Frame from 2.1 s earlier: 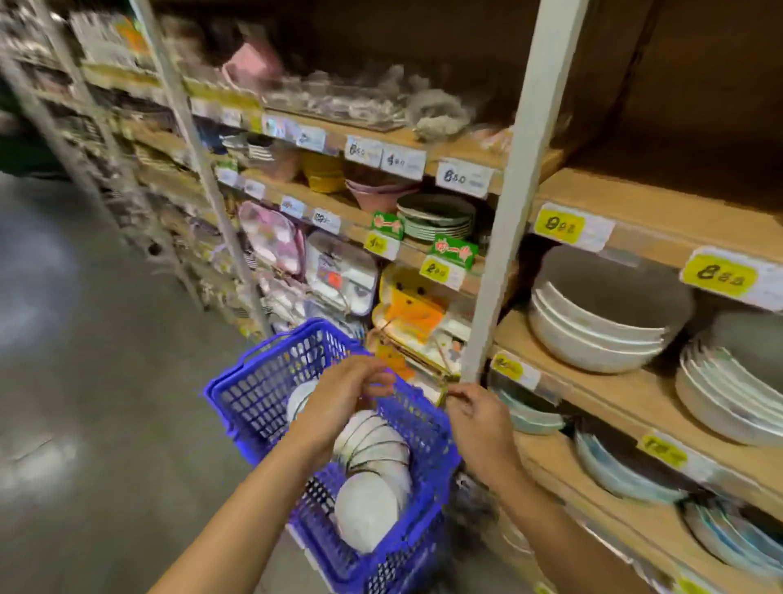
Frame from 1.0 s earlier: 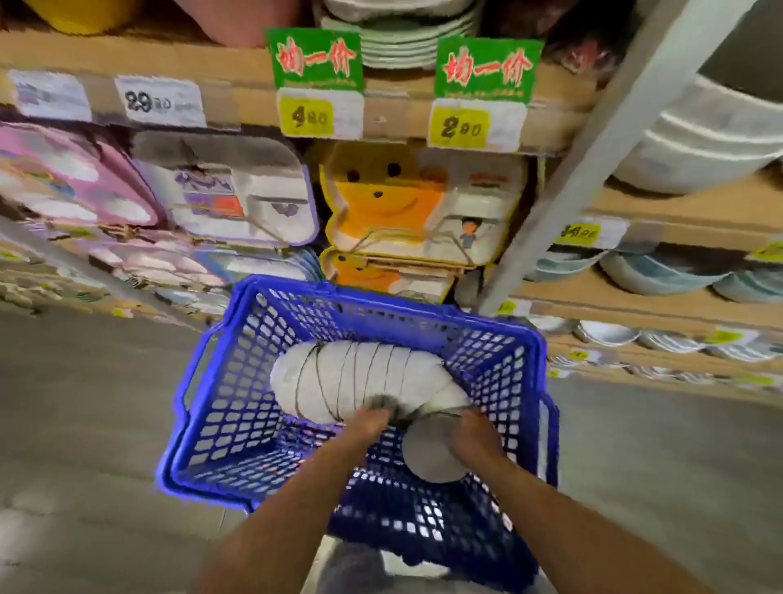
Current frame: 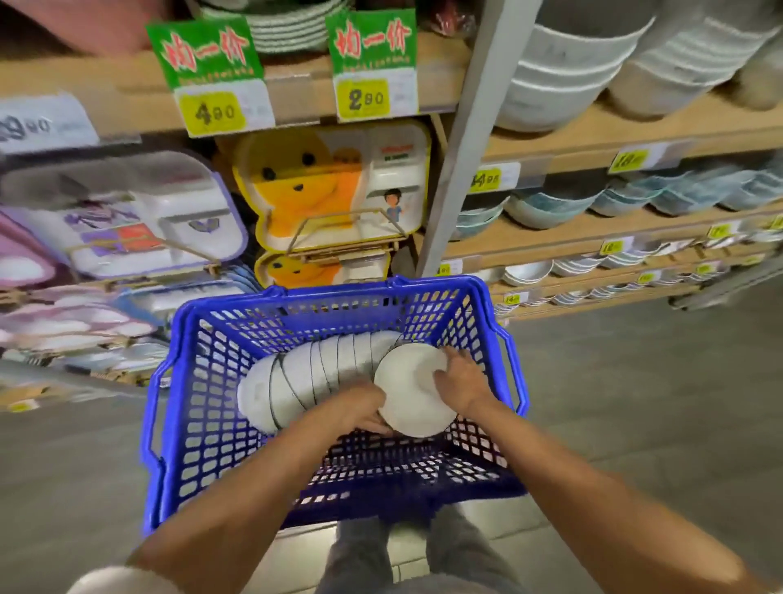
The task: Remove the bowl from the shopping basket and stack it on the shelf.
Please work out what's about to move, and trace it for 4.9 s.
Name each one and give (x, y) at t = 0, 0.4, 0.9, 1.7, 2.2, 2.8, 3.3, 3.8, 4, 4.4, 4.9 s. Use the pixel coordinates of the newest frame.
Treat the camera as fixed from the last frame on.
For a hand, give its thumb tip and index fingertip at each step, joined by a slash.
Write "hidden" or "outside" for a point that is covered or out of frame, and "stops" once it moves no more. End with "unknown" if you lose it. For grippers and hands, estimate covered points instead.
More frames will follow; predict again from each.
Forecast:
white floral bowl with dark rim: (414, 389) (428, 303) (682, 157) hidden hidden outside outside outside outside outside outside
left hand: (382, 408)/(391, 403) (364, 314)/(375, 336) (465, 81)/(524, 69) outside outside outside outside outside outside outside outside
right hand: (439, 372)/(438, 351) (461, 266)/(439, 231) (694, 123)/(677, 57) outside outside outside outside outside outside outside outside

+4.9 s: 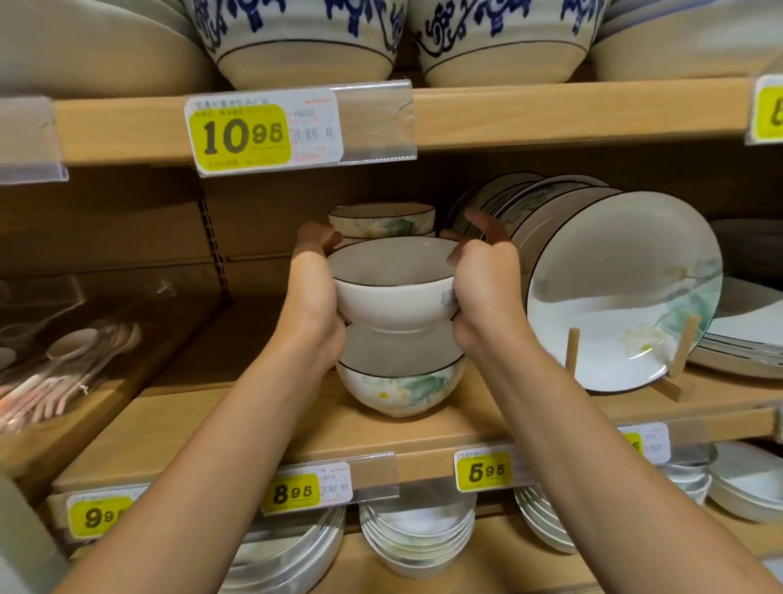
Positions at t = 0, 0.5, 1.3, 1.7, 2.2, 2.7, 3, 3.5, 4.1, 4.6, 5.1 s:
white floral bowl with dark rim: (394, 283) (386, 263) (407, 319) (404, 334) (399, 336) (394, 350) stops
left hand: (336, 227)/(379, 238) (334, 228)/(364, 229) (342, 287)/(367, 295) (343, 311)/(357, 310) (344, 319)/(357, 317) (311, 303)/(329, 294) (260, 330)/(287, 306) outside outside outside outside
right hand: (456, 258)/(461, 211) (426, 236)/(431, 245) (451, 291)/(429, 288) (448, 312)/(435, 312) (446, 313)/(433, 311) (466, 289)/(445, 288) (449, 291)/(439, 263) outside outside outside outside

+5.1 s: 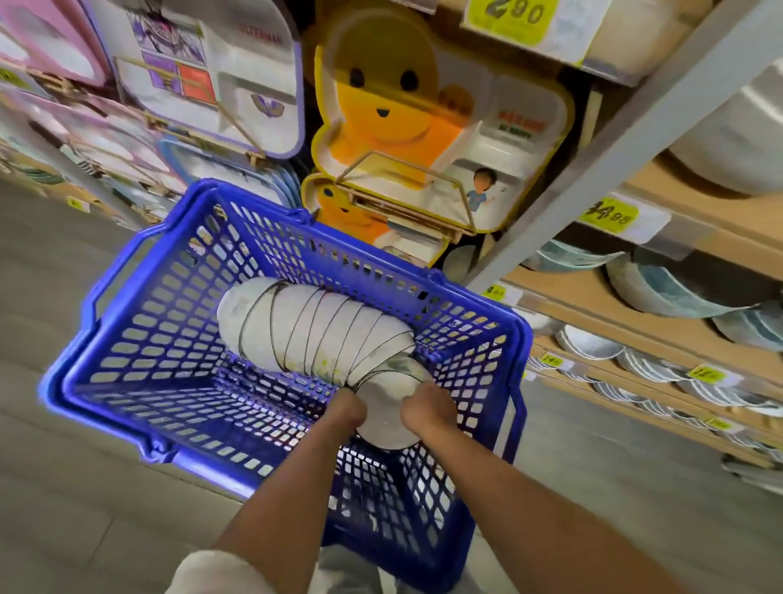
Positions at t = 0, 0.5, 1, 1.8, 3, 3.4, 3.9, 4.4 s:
white floral bowl with dark rim: (389, 410) (380, 411) (378, 343) hidden hidden hidden hidden hidden
left hand: (351, 407)/(350, 410) (332, 417)/(339, 410) (321, 338)/(344, 325) unknown
right hand: (413, 397)/(421, 395) (415, 373)/(419, 363) (442, 285)/(413, 264) unknown

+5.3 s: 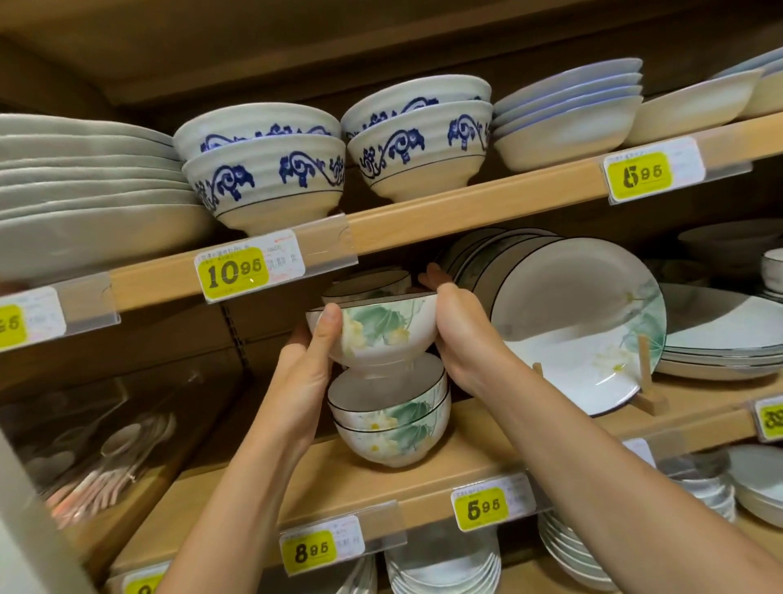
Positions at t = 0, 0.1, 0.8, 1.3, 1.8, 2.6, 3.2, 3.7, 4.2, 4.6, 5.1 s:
white floral bowl with dark rim: (377, 331) (373, 331) (383, 370) (384, 374) (383, 374) (366, 378) stops
left hand: (337, 305)/(353, 318) (335, 308)/(362, 317) (338, 367)/(354, 357) (346, 370)/(350, 360) (344, 373)/(353, 366) (203, 463)/(216, 419) outside outside outside outside outside
right hand: (435, 283)/(420, 271) (423, 279)/(407, 281) (426, 329)/(400, 346) (431, 338)/(411, 343) (426, 341)/(408, 346) (382, 376)/(353, 355) outside outside outside outside outside

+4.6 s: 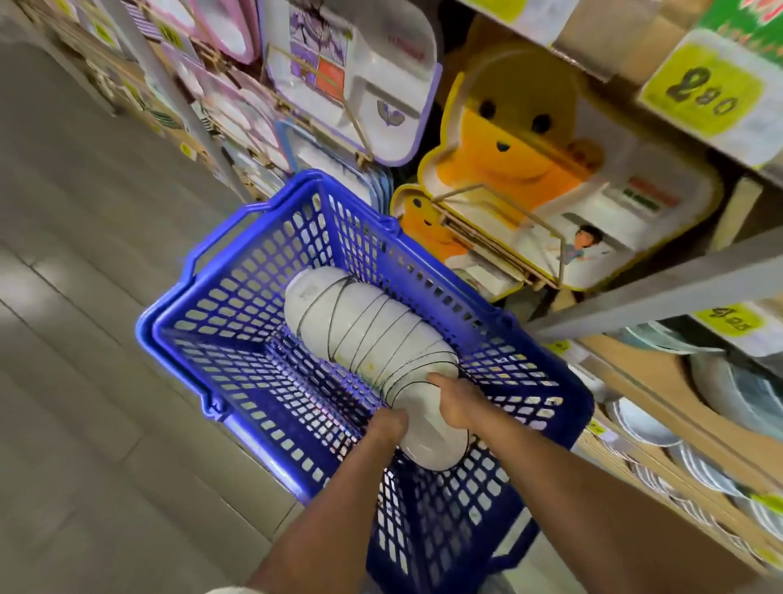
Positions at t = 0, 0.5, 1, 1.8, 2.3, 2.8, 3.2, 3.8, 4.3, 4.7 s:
white floral bowl with dark rim: (431, 426) (424, 389) (336, 238) hidden hidden hidden hidden hidden hidden hidden
left hand: (402, 417)/(393, 423) (383, 367)/(393, 371) (194, 144)/(287, 124) unknown
right hand: (449, 400)/(424, 371) (467, 368)/(445, 344) (462, 145)/(425, 165) unknown

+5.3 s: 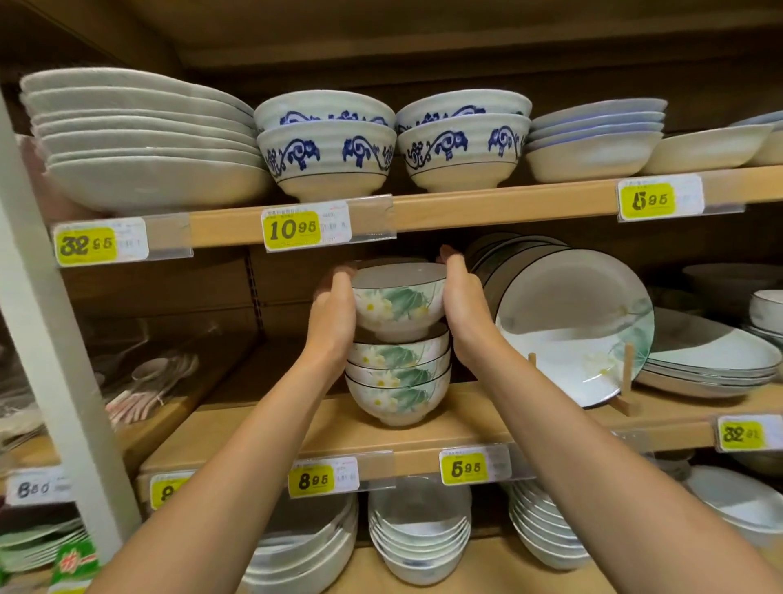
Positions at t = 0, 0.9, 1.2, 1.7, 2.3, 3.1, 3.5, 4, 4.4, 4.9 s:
white floral bowl with dark rim: (398, 300) (393, 324) (392, 324) (393, 345) hidden hidden hidden hidden hidden hidden
left hand: (347, 263)/(371, 276) (349, 306)/(360, 318) (336, 308)/(357, 316) (120, 447)/(185, 406) outside outside outside outside outside outside
right hand: (443, 245)/(419, 269) (432, 298)/(415, 317) (439, 293)/(434, 307) (372, 390)/(364, 342) outside outside unknown

